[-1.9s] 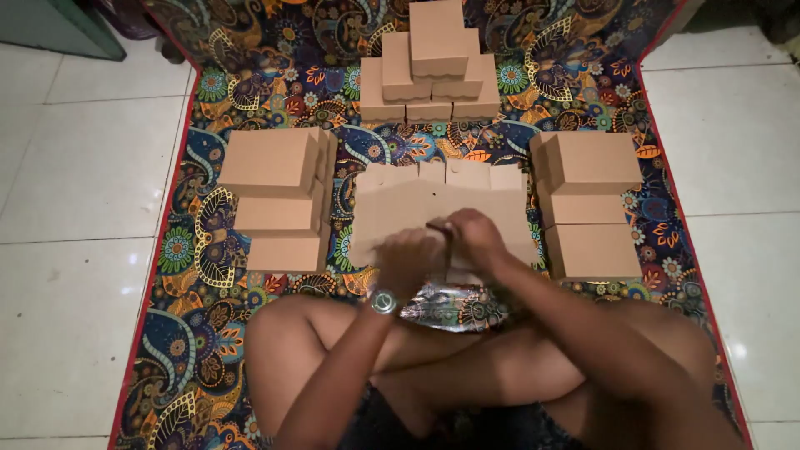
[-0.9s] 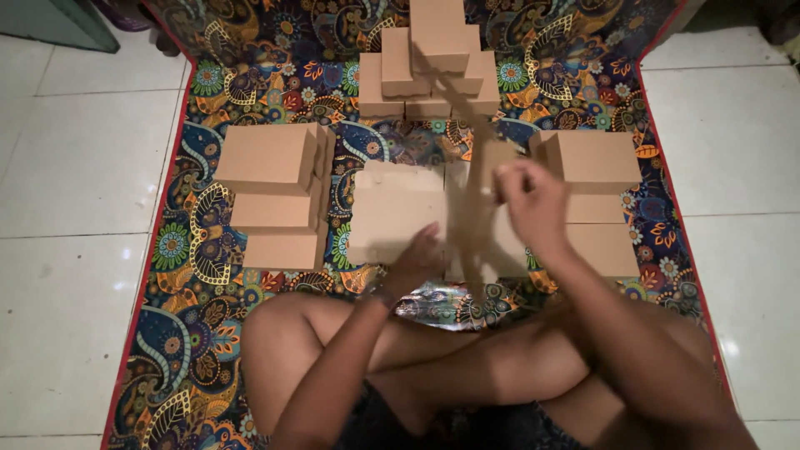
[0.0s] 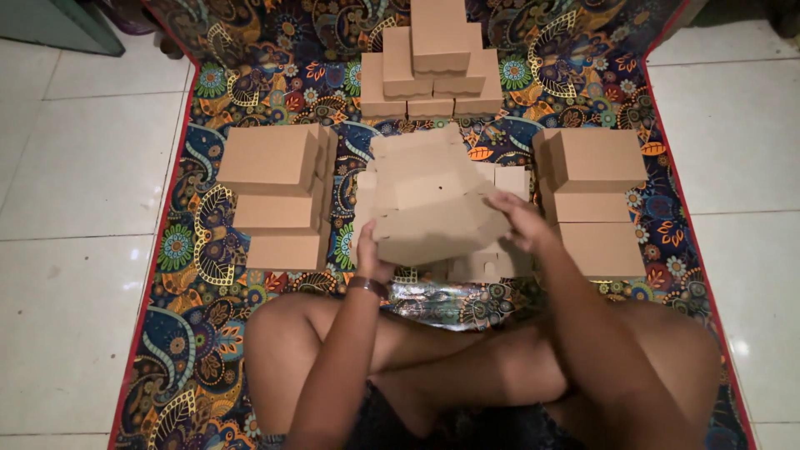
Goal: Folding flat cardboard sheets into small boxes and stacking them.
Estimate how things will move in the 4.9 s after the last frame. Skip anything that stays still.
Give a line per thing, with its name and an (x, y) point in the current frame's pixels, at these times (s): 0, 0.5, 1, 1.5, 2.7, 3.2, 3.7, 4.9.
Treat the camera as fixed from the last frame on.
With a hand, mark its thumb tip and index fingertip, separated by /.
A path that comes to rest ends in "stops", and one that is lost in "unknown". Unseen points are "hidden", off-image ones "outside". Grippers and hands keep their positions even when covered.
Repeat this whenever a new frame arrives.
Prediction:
brown cardboard box blank: (431, 202) (421, 190) (433, 186) (436, 207) (435, 254) (437, 253) (431, 248) (439, 216)
left hand: (371, 218)/(389, 220) (434, 221)/(415, 204) (400, 209)/(399, 193) (418, 226)/(394, 206) (406, 232)/(407, 217) (405, 226)/(402, 219) (404, 214)/(390, 185) (423, 271)/(434, 250)
right hand: (486, 196)/(489, 194) (422, 265)/(430, 222) (465, 204)/(460, 205) (448, 227)/(473, 213) (453, 233)/(456, 218) (457, 220)/(455, 217) (457, 218)/(449, 192) (448, 302)/(446, 265)

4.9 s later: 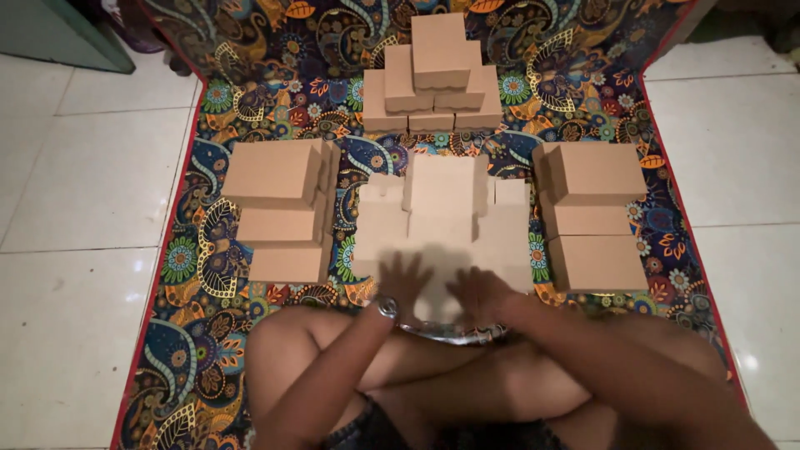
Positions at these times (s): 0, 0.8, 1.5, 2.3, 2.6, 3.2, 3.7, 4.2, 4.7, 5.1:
brown cardboard box blank: (441, 235) (437, 228) (438, 227) (446, 224) (448, 226) (443, 225) (433, 218) (396, 238) (425, 237) (425, 238)
left hand: (426, 290)/(437, 269) (416, 271)/(412, 255) (420, 273)/(414, 241) (407, 243)/(403, 214) (418, 246)/(409, 205) (432, 266)/(430, 237) (415, 239)/(372, 217) (367, 227)/(392, 214) (362, 232)/(391, 224) (420, 251)/(405, 243)
right hand: (451, 323)/(448, 285) (460, 263)/(458, 260) (451, 288)/(435, 266) (463, 262)/(471, 269) (463, 248)/(468, 230) (462, 249)/(460, 224) (460, 220)/(463, 216) (395, 270)/(401, 265) (463, 228)/(469, 210) (456, 233)/(450, 211)

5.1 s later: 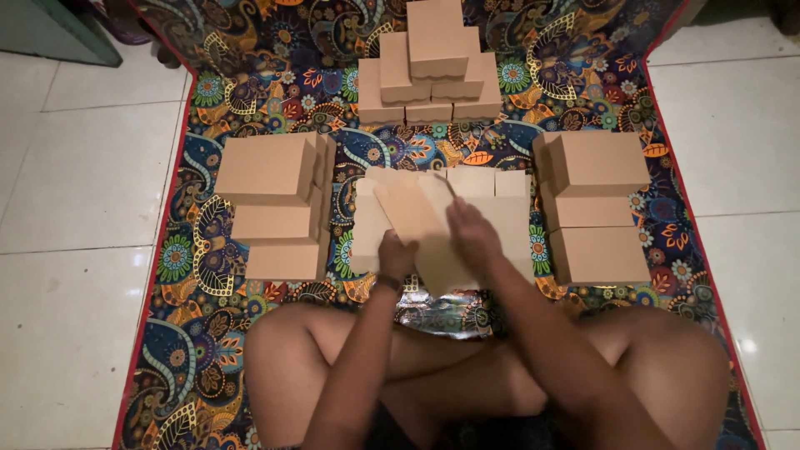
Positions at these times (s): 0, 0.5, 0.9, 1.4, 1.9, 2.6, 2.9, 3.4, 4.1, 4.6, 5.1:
brown cardboard box blank: (425, 230) (421, 232) (419, 231) (429, 232) (392, 237) (391, 243) (400, 234) (431, 211) (443, 204) (447, 203) (455, 201)
left hand: (420, 243)/(404, 236) (414, 241)/(391, 224) (440, 250)/(401, 220) (420, 245)/(392, 214) (389, 256)/(388, 244) (381, 253)/(383, 253) (383, 231)/(366, 231) (423, 255)/(432, 252) (398, 248)/(392, 239) (403, 240)/(400, 239) (421, 242)/(421, 247)
right hand: (456, 225)/(450, 203) (449, 235)/(441, 210) (451, 232)/(453, 213) (450, 220)/(443, 201) (385, 255)/(385, 244) (385, 258)/(402, 219) (430, 225)/(427, 200) (445, 230)/(444, 212) (424, 279)/(422, 259) (418, 261)/(424, 268) (427, 238)/(427, 246)

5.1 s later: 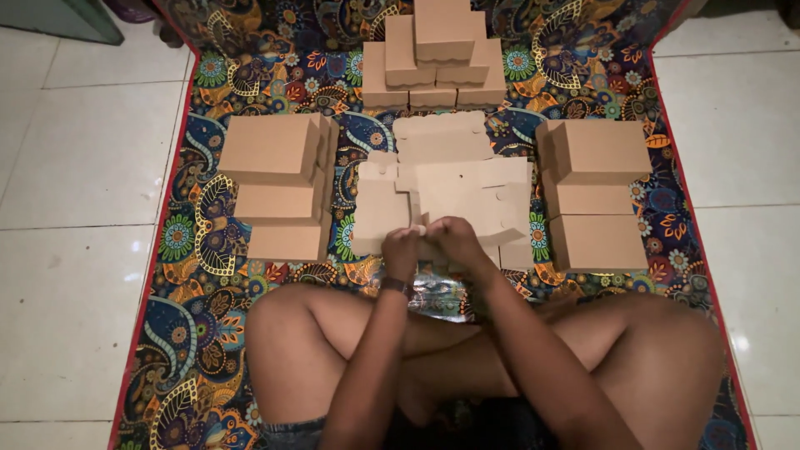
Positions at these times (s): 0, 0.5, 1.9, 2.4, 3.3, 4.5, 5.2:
brown cardboard box blank: (455, 191) (454, 191) (422, 187) (415, 188) (411, 184) (414, 185) (467, 204)
left hand: (419, 231)/(419, 237) (420, 229)/(416, 234) (390, 230)/(379, 210) (429, 230)/(424, 231) (431, 231)/(436, 227) (399, 215)/(369, 192) (475, 255)/(471, 223)
right hand: (426, 227)/(425, 236) (428, 230)/(425, 234) (458, 231)/(479, 221) (446, 228)/(460, 227) (438, 224)/(442, 232) (450, 240)/(457, 237) (484, 182)/(497, 185)

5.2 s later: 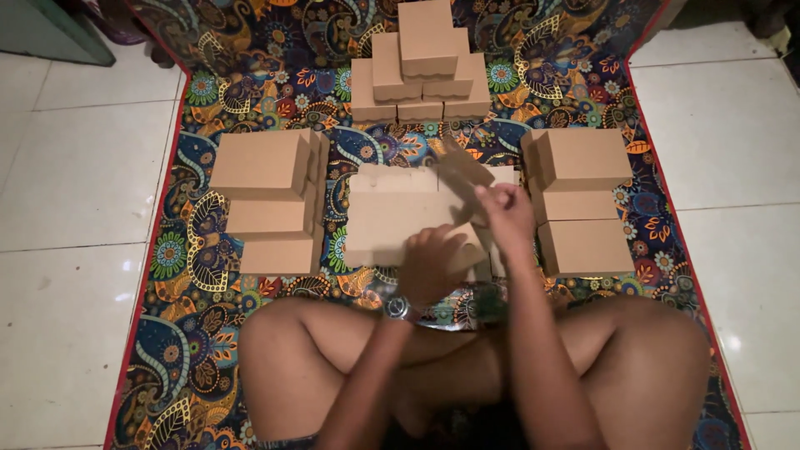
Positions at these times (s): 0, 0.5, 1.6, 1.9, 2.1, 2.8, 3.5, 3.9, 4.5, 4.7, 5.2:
brown cardboard box blank: (460, 212) (477, 206) (451, 216) (451, 217) (451, 216) (452, 222) (429, 225) (406, 209) (382, 220) (382, 220) (389, 222)
left hand: (469, 262)/(465, 230) (426, 227)/(429, 222) (413, 234)/(415, 239) (412, 235)/(411, 239) (412, 236)/(409, 239) (416, 237)/(417, 238) (403, 241)/(406, 247) (377, 228)/(376, 222) (387, 218)/(383, 207) (387, 217)/(381, 202) (397, 220)/(395, 202)
right hand: (475, 190)/(488, 193) (454, 202)/(451, 207) (423, 234)/(421, 237) (423, 235)/(421, 238) (421, 237)/(420, 239) (410, 235)/(412, 232) (409, 243)/(416, 241) (431, 225)/(462, 204) (402, 235)/(433, 206) (425, 235)/(425, 216) (434, 222)/(432, 218)

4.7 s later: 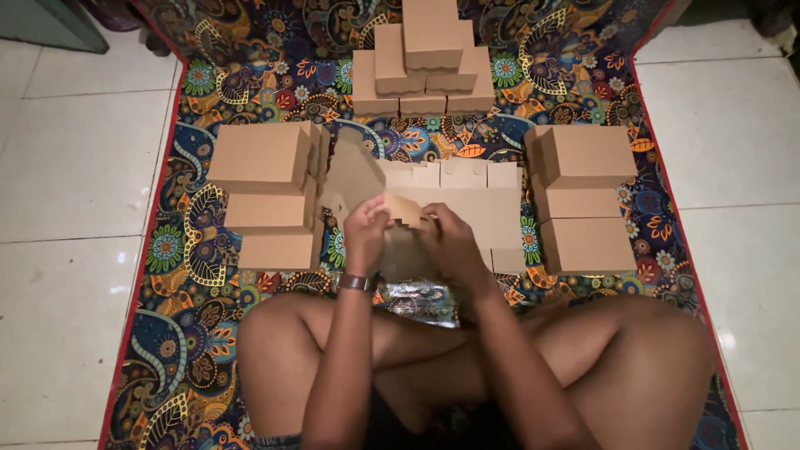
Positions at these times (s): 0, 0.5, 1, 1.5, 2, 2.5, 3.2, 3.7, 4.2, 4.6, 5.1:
brown cardboard box blank: (381, 215) (388, 217) (393, 216) (396, 220) (397, 224) (408, 227) (441, 232) (438, 228) stops
left hand: (386, 213)/(381, 197) (396, 216)/(395, 197) (424, 229)/(427, 219) (430, 228)/(426, 222) (430, 229)/(430, 222) (401, 221)/(394, 216) (435, 211)/(436, 201) (421, 204)/(428, 202) (416, 203)/(422, 202) (417, 204)/(423, 204) (420, 210)/(423, 206)
right hand: (424, 230)/(425, 212) (433, 217)/(432, 214) (434, 222)/(439, 237) (435, 226)/(437, 239) (432, 228)/(434, 234) (441, 231)/(444, 235) (461, 191)/(450, 205) (444, 203)/(444, 203) (429, 209)/(431, 209) stops

